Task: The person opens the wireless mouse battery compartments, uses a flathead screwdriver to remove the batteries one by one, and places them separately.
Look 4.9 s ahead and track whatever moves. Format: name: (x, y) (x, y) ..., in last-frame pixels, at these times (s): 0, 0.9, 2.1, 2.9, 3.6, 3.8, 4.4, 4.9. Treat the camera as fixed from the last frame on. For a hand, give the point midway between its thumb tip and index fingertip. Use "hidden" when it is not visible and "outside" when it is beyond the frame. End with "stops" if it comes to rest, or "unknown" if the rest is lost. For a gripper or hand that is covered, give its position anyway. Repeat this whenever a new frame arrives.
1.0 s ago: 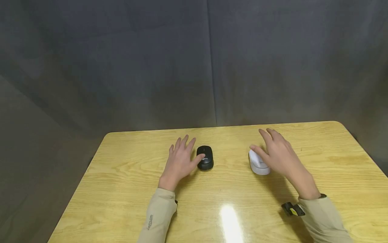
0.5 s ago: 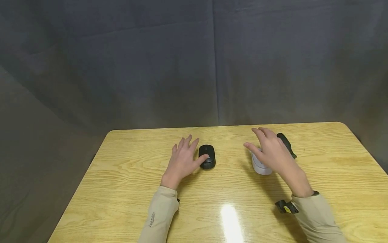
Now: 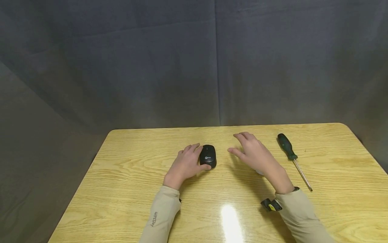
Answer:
black wireless mouse: (208, 157) (208, 157) (208, 157) (206, 151) (208, 147) stops
left hand: (207, 154) (206, 156) (204, 156) (201, 151) (204, 143) stops
right hand: (230, 141) (210, 156) (211, 156) (209, 150) (213, 145) (213, 142) (213, 139) (213, 139)

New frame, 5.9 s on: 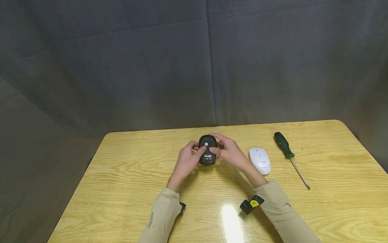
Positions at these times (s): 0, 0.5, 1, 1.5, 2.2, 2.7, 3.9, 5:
black battery cover: (209, 138) (209, 139) (210, 138) (212, 138) (220, 131) (226, 135) (225, 148) (223, 154)
right hand: (209, 141) (210, 141) (211, 140) (213, 139) (222, 132) (227, 132) (225, 145) (224, 149)

